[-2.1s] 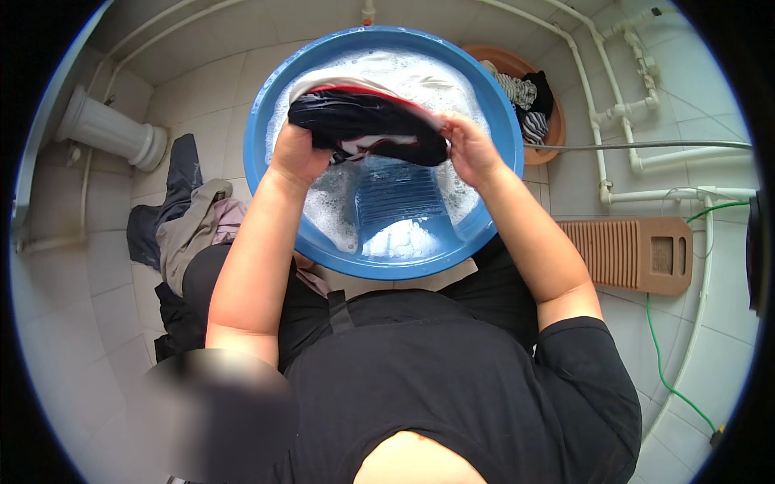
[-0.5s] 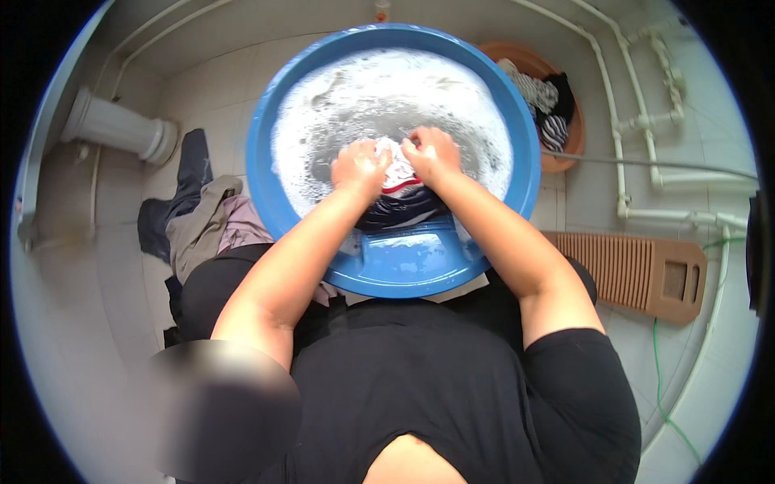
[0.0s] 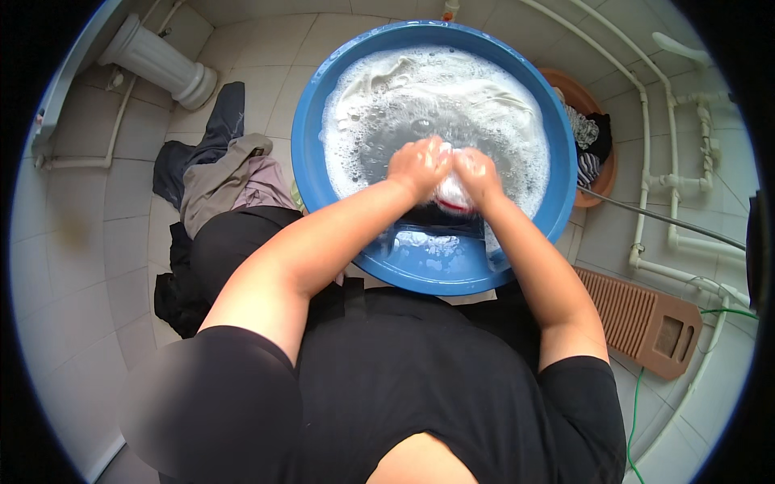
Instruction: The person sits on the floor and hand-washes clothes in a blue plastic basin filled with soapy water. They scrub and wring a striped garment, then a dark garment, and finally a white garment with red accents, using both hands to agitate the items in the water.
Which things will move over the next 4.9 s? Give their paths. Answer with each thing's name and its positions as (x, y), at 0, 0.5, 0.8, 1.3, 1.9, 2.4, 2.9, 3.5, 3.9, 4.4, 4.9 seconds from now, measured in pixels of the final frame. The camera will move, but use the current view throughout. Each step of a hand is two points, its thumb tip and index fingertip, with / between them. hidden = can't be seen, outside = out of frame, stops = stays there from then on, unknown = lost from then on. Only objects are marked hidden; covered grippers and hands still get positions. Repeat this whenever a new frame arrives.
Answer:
navy and white garment with red trim: (448, 197) (451, 213) (443, 188) (440, 182) (434, 220) (443, 173) (391, 126) (395, 124) (413, 142) (432, 142) (449, 170)
left hand: (448, 156)/(437, 156) (454, 179)/(446, 175) (446, 152)/(432, 148) (435, 143)/(431, 146) (434, 185)/(427, 190) (407, 124)/(419, 145) (392, 178)/(371, 143) (395, 200)/(373, 164) (389, 178)/(367, 124) (410, 111)/(432, 109) (404, 152)/(404, 121)
right hand: (452, 160)/(458, 161) (443, 200)/(452, 182) (445, 170)/(460, 161) (441, 155)/(450, 152) (440, 205)/(450, 204) (483, 139)/(472, 154) (397, 135)/(404, 104) (383, 139)/(379, 116) (428, 121)/(425, 124) (495, 153)/(474, 155) (495, 159)/(471, 151)

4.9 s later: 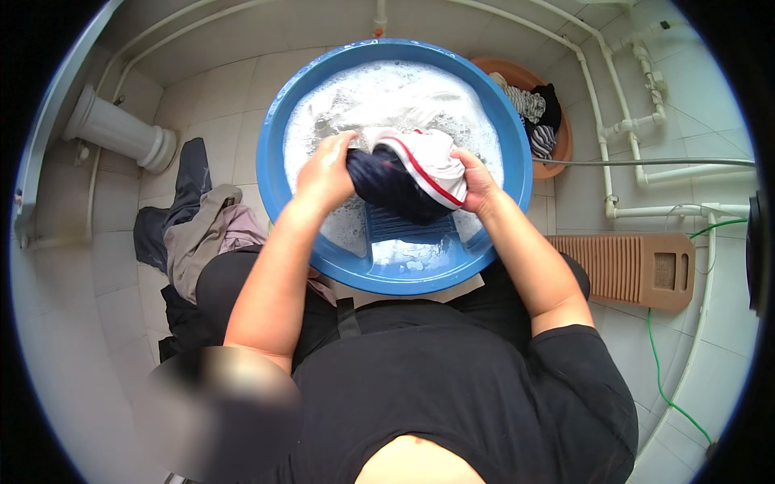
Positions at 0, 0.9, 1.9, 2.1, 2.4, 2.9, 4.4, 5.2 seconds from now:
navy and white garment with red trim: (406, 175) (410, 204) (396, 191) (401, 203) (407, 214) (407, 206) (404, 164) (404, 166)
left hand: (360, 170)/(354, 140) (414, 215)/(406, 196) (384, 155)/(379, 162) (400, 191)/(388, 181) (407, 188)/(395, 186) (417, 231)/(397, 224) (363, 174)/(350, 150) (365, 173)/(369, 152)
right hand: (446, 153)/(423, 152) (413, 235)/(416, 210) (390, 164)/(400, 161) (399, 211)/(409, 177) (397, 208)/(406, 190) (409, 244)/(414, 215) (465, 133)/(468, 126) (447, 133)/(435, 127)

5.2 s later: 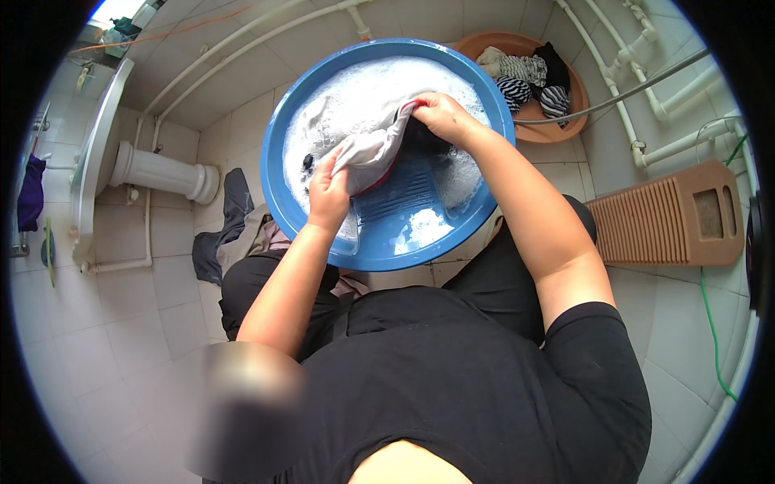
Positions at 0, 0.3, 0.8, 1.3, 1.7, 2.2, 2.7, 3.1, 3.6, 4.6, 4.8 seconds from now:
navy and white garment with red trim: (378, 151) (377, 133) (391, 150) (397, 145) (391, 142) (391, 158) (397, 148) (382, 138) (388, 168) (389, 151) (382, 160)
left hand: (341, 165)/(343, 147) (281, 149)/(288, 138) (390, 162)/(371, 140) (356, 125)/(371, 118) (368, 140)/(380, 137) (357, 143)/(359, 143) (356, 126)/(373, 121) (372, 140)/(390, 142) (352, 180)/(350, 184) (359, 138)/(387, 131) (372, 144)/(399, 140)
right hand: (412, 111)/(402, 109) (423, 75)/(412, 76) (425, 158)/(439, 146) (359, 185)/(354, 165) (355, 173)/(362, 174) (409, 138)/(428, 129) (353, 195)/(348, 174) (363, 167)/(374, 169) (421, 137)/(429, 132) (355, 196)/(362, 190) (381, 134)/(396, 144)

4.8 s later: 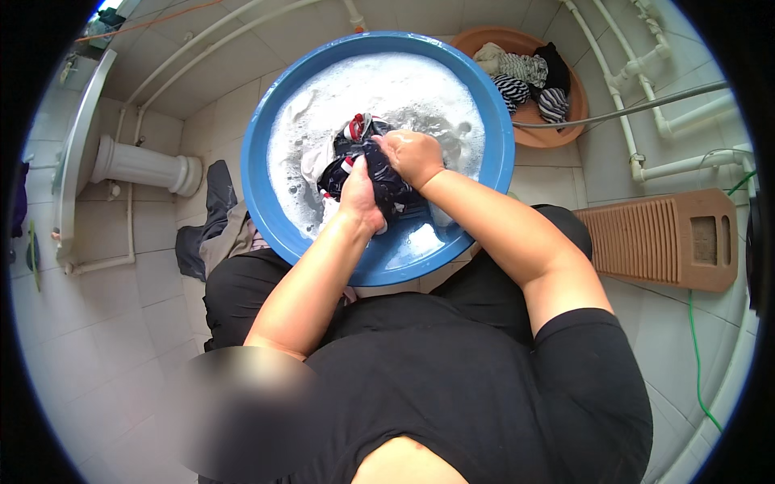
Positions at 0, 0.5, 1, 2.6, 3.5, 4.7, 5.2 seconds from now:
navy and white garment with red trim: (369, 167) (386, 171) (362, 165) (358, 155) (381, 163) (379, 162) (366, 155)
left hand: (358, 149)/(388, 145) (372, 164)/(379, 161) (333, 140)/(365, 129) (339, 155)/(367, 150) (346, 152)/(367, 141) (326, 151)/(338, 142) (337, 153)/(355, 152)
right hand: (369, 139)/(385, 150) (410, 124)/(420, 122) (376, 154)/(374, 136) (324, 215)/(336, 201) (413, 128)/(427, 133) (411, 161)/(435, 149) (333, 217)/(342, 205)

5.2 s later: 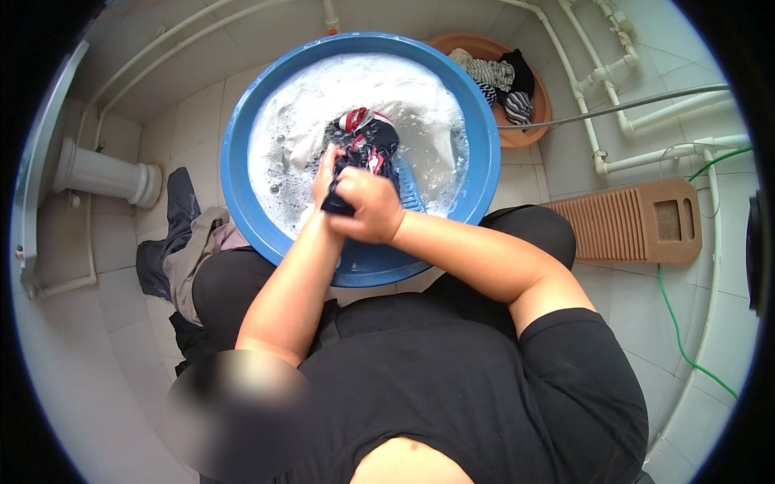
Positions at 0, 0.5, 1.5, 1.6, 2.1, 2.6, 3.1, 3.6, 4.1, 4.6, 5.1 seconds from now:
navy and white garment with red trim: (363, 151) (367, 168) (371, 190) (379, 196) (380, 162) (375, 189) (339, 176) (356, 185) (382, 166) (363, 182) (357, 183)
left hand: (329, 150)/(347, 149) (358, 154)/(370, 157) (347, 170)/(349, 150) (370, 190)/(374, 171) (326, 192)/(315, 168) (323, 237)/(314, 217) (231, 138)/(259, 119) (300, 144)/(292, 156) (322, 143)/(332, 143) (320, 140)/(334, 140) (297, 140)/(296, 134)
right hand: (332, 214)/(343, 201) (370, 158)/(380, 151) (391, 142)/(386, 112) (382, 154)/(362, 122) (473, 80)/(467, 70) (423, 176)/(415, 140) (412, 99)/(390, 92) (344, 138)/(356, 132) (297, 186)/(313, 182) (331, 116)/(341, 128) (341, 141)/(347, 133)

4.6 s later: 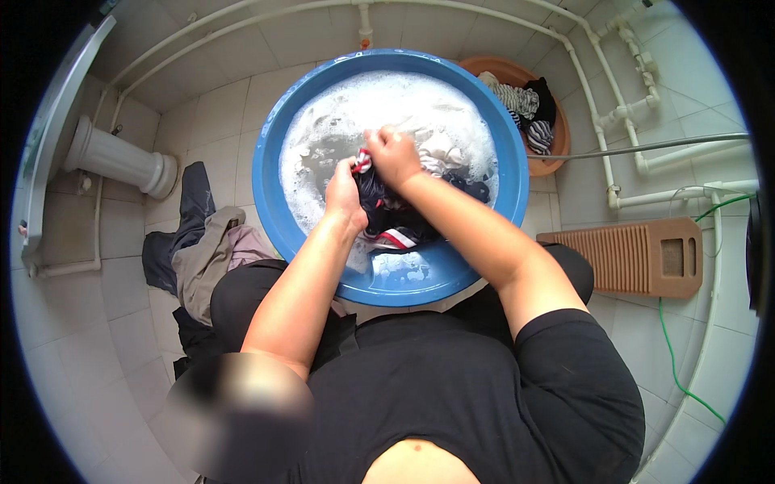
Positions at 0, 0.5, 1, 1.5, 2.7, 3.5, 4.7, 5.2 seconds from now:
navy and white garment with red trim: (394, 203) (385, 202) (396, 205) (405, 207) (391, 190) (381, 204) (397, 195) (371, 204)
left hand: (354, 156)/(367, 158) (328, 153)/(325, 146) (360, 157)/(377, 161) (399, 204)/(392, 202) (324, 149)/(354, 148) (360, 163)/(369, 159) (339, 167)/(347, 179) (329, 171)/(313, 166)
right hand: (367, 134)/(375, 146) (372, 159)/(378, 151) (373, 144)/(380, 157) (383, 147)/(397, 164) (339, 201)/(342, 183) (354, 148)/(367, 149) (326, 215)/(338, 213) (365, 162)/(377, 154)

